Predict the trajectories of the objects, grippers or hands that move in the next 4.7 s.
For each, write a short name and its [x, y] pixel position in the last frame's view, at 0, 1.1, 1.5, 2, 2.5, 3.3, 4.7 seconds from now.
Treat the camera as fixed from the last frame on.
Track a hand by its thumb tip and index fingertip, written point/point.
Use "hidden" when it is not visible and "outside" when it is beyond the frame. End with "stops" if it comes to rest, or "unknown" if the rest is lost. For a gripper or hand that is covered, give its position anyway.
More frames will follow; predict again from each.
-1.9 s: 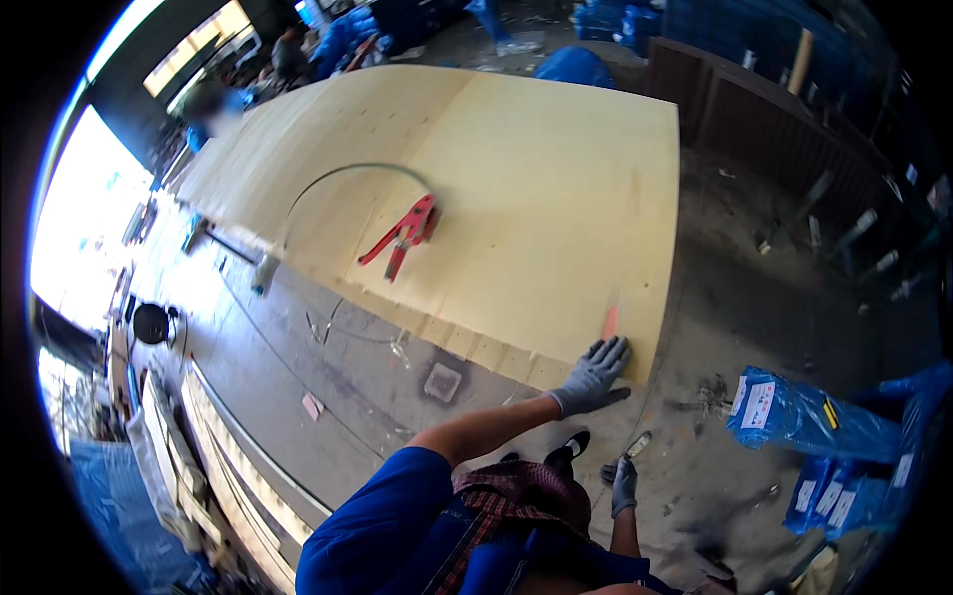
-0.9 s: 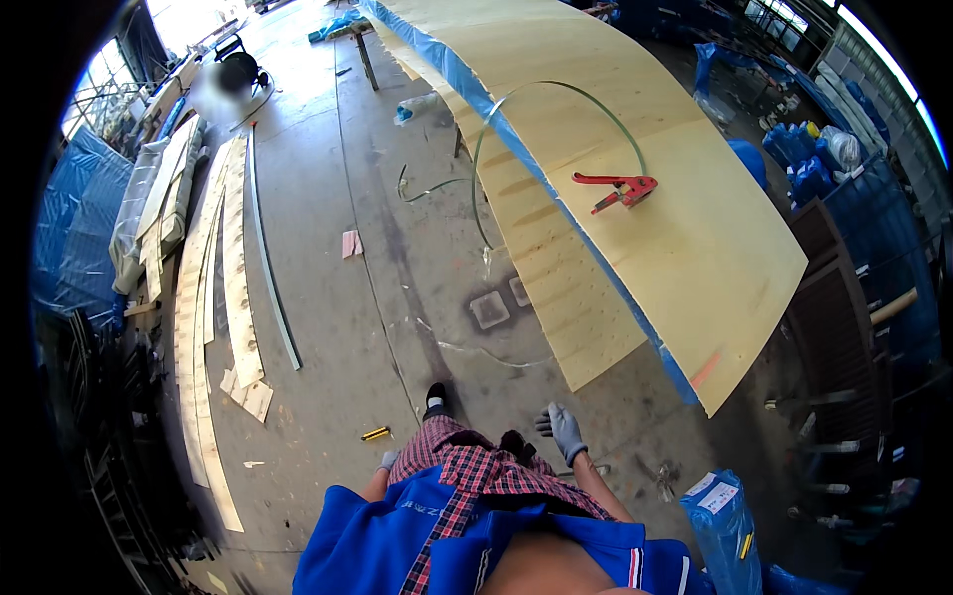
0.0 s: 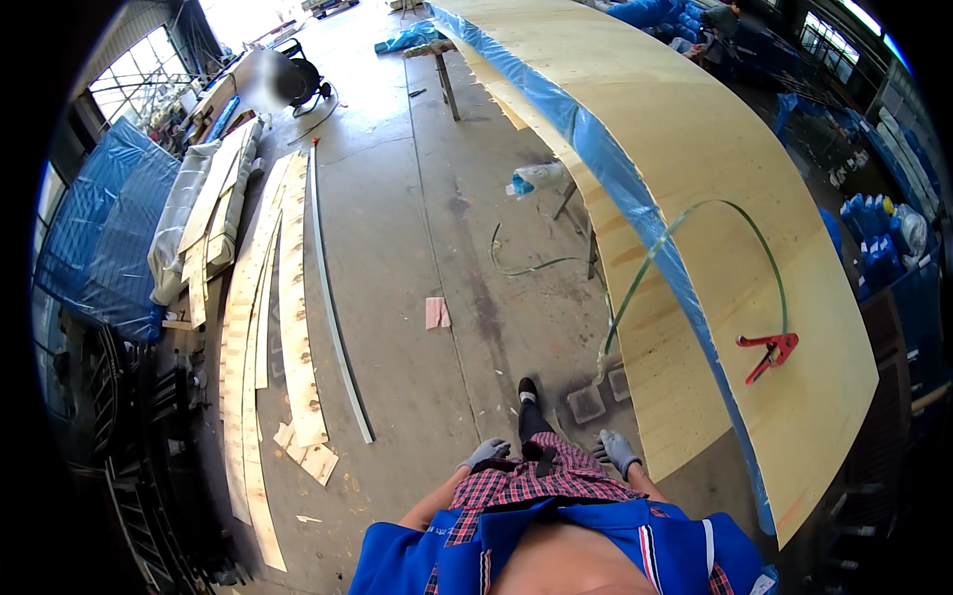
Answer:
left hand: [508, 443]/[508, 443] [356, 245]/[360, 248] [367, 188]/[369, 194] [331, 199]/[334, 202] [340, 95]/[342, 99] [364, 80]/[365, 84] [393, 65]/[396, 67]
right hand: [602, 428]/[597, 438] [495, 241]/[507, 249] [452, 168]/[455, 175] [404, 115]/[407, 121] [399, 101]/[399, 104] [389, 77]/[390, 80] [416, 106]/[426, 108]

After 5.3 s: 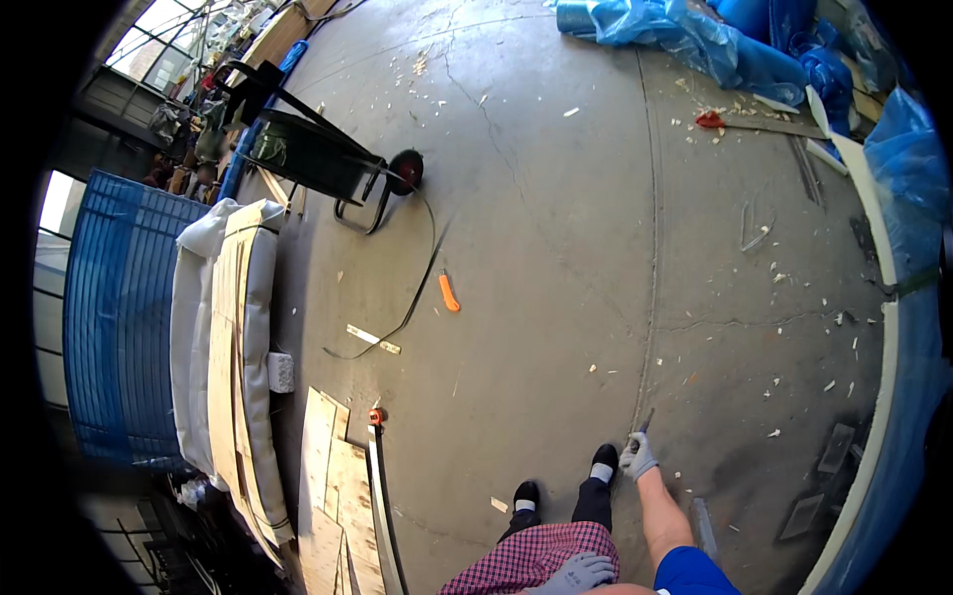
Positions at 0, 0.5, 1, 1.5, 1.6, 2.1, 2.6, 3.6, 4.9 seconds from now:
dark metal pliers: [642, 433] [906, 158] outside outside outside outside [197, 76] [224, 75] [135, 310]
black wheeled strapping dispenser cart: [316, 153] [316, 153] [316, 153] [316, 153] [316, 153] [297, 152] [297, 147] [288, 133] [236, 332]
left hand: [611, 579]/[619, 567] [467, 448]/[475, 447] [334, 233]/[346, 238] [242, 74]/[246, 77] [239, 73]/[240, 78] [235, 73]/[232, 85] [235, 74]/[232, 87] [254, 48]/[254, 52] [150, 313]/[153, 329]
right hand: [633, 434]/[639, 448] [596, 403]/[611, 159] outside outside outside outside [213, 79]/[205, 86] [233, 68]/[228, 76] [148, 303]/[148, 303]

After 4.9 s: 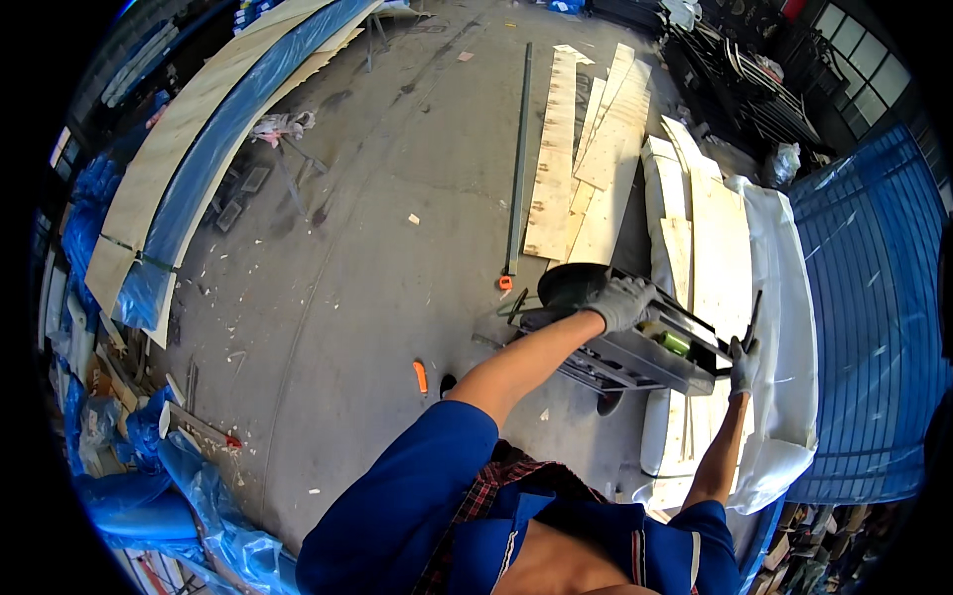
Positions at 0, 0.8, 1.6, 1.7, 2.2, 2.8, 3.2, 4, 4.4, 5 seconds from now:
dark metal pliers: [752, 323] [621, 103] [519, 33] [537, 33] [499, 3] outside outside outside outside outside
black wheeled strapping dispenser cart: [618, 339] hidden hidden hidden [569, 294] stops
left hand: [656, 314]/[647, 296] [358, 182]/[355, 187] [416, 71]/[418, 75] [437, 36]/[438, 38] [428, 69]/[431, 71] [464, 10]/[462, 12] [495, 23]/[495, 25] outside outside outside
right hand: [736, 340]/[743, 342] [636, 97]/[625, 93] [524, 31]/[519, 28] [545, 32]/[540, 28] outside outside outside outside outside outside

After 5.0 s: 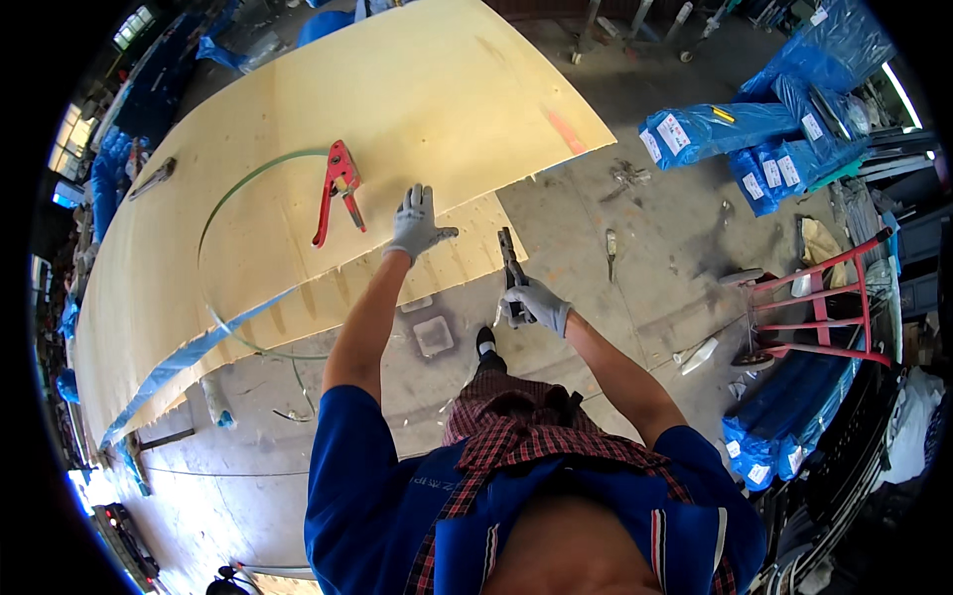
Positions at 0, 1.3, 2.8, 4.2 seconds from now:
dark metal pliers: [512, 271] [474, 221] [492, 200] [541, 195]
left hand: [457, 233]/[427, 189] [439, 223]/[431, 166] [444, 156]/[420, 139] [542, 146]/[536, 123]
right hand: [505, 294]/[507, 296] [480, 243]/[483, 243] [495, 228]/[499, 225] [548, 221]/[546, 212]

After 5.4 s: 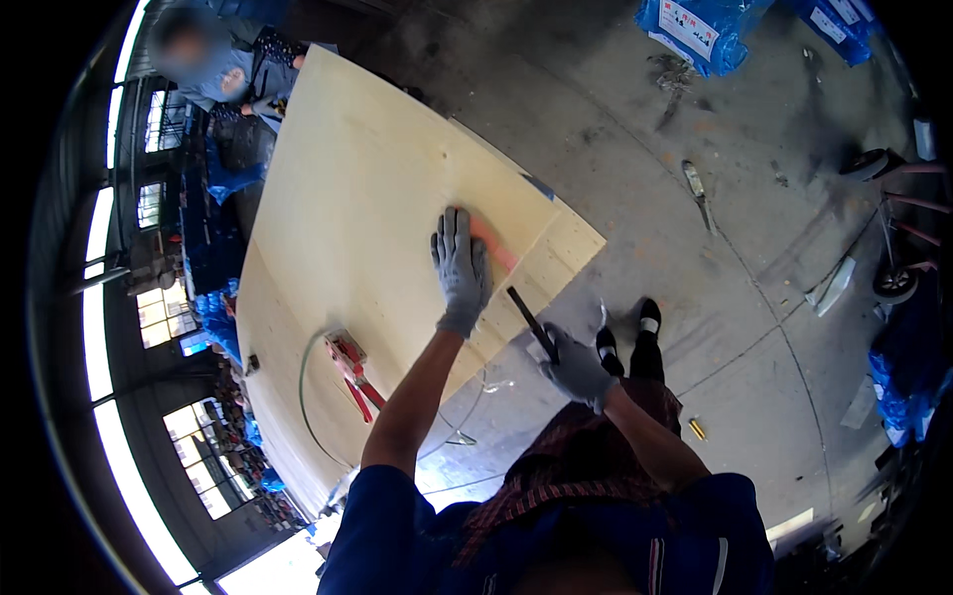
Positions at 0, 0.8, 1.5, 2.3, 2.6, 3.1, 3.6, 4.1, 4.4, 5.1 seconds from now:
dark metal pliers: [532, 323] [548, 286] [538, 285] [503, 297] [502, 302] [528, 283] [537, 283] [551, 269] [540, 306] [568, 287]
left hand: [479, 243]/[463, 212] [474, 239]/[458, 216] [470, 238]/[450, 216] [435, 232]/[419, 206] [445, 238]/[428, 213] [456, 233]/[437, 209] [458, 231]/[441, 210] [458, 236]/[440, 213] [460, 238]/[443, 215] [457, 226]/[439, 208]
right hand: [545, 364]/[551, 326] [563, 328]/[573, 311] [560, 318]/[568, 305] [528, 325]/[533, 311] [531, 334]/[540, 317] [561, 316]/[564, 298] [558, 316]/[563, 295] [565, 281]/[556, 264] [525, 322]/[522, 319] [578, 329]/[587, 306]

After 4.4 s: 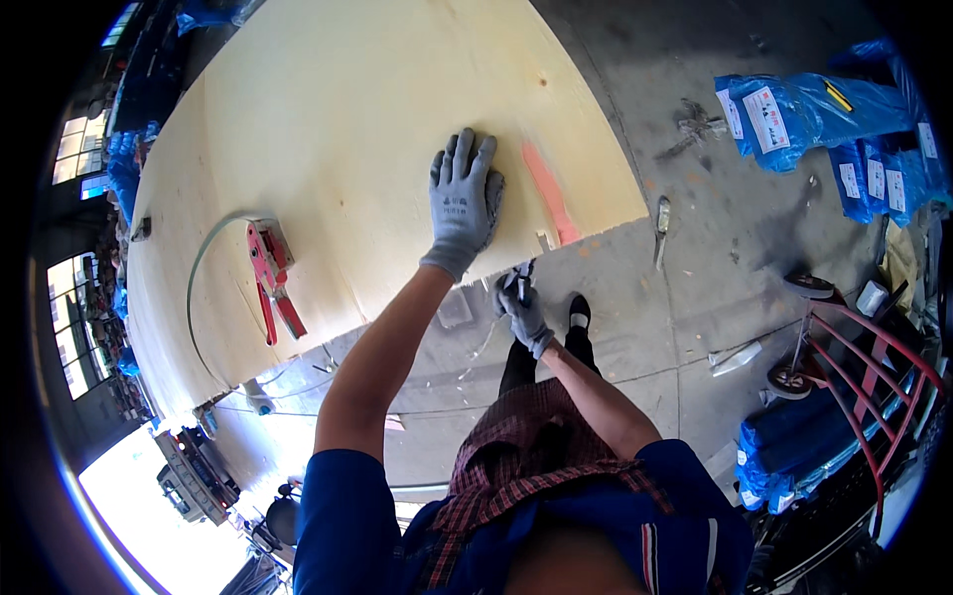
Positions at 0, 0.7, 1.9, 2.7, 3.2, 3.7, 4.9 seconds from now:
dark metal pliers: [523, 281] [574, 278] [556, 243] [571, 263] [574, 277] [558, 256] [578, 270]
left hand: [497, 180]/[490, 146] [503, 166]/[493, 137] [502, 170]/[494, 138] [505, 167]/[496, 136] [508, 167]/[498, 136] [502, 172]/[494, 142] [513, 261]/[497, 202]
right hand: [501, 292]/[497, 286] [569, 323]/[580, 303] [553, 248]/[558, 242] [564, 308]/[573, 287] [560, 300]/[569, 302] [540, 278]/[540, 270] [562, 297]/[570, 278]

